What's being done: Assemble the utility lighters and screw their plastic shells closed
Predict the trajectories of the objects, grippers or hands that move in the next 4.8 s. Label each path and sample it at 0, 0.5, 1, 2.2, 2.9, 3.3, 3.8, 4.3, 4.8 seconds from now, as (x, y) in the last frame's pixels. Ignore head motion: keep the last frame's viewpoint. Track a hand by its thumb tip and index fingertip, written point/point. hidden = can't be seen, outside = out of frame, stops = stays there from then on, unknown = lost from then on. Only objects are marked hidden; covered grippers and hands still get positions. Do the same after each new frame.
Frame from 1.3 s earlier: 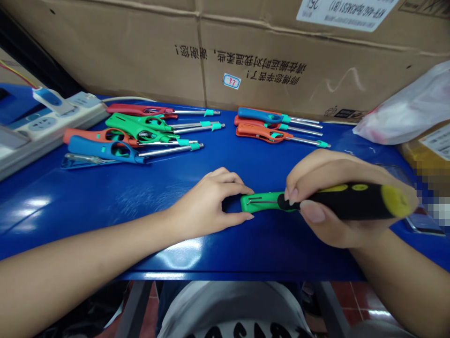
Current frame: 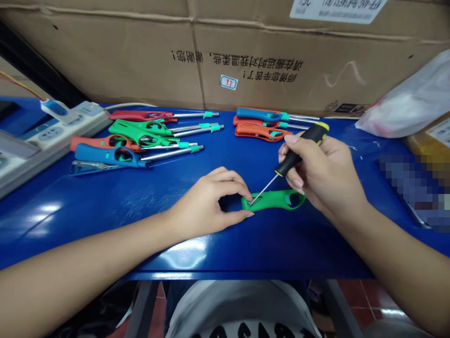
black and yellow screwdriver: (292, 159) (301, 155) (304, 156) (320, 156) (317, 159) (312, 160) (305, 158) (285, 168) (283, 164)
left hand: (252, 213)/(254, 204) (252, 205)/(255, 206) (253, 206)/(256, 207) (256, 218)/(260, 194) stops
right hand: (283, 135)/(284, 155) (296, 125)/(299, 149) (296, 127)/(299, 150) (292, 140)/(298, 162) (284, 149)/(291, 170) (281, 153)/(288, 169) (264, 167)/(277, 123) (253, 187)/(249, 154) (276, 174)/(254, 140)

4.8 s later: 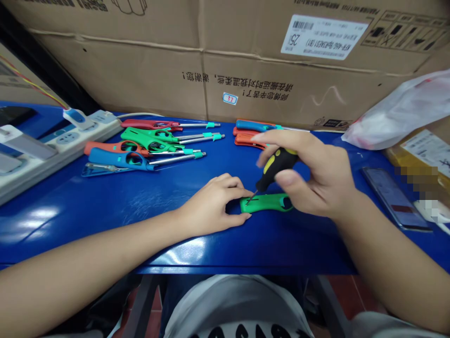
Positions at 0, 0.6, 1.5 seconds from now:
black and yellow screwdriver: (274, 166) (272, 164) (283, 172)
right hand: (269, 174)/(253, 148) (271, 168)/(255, 140) (261, 180)/(266, 166)

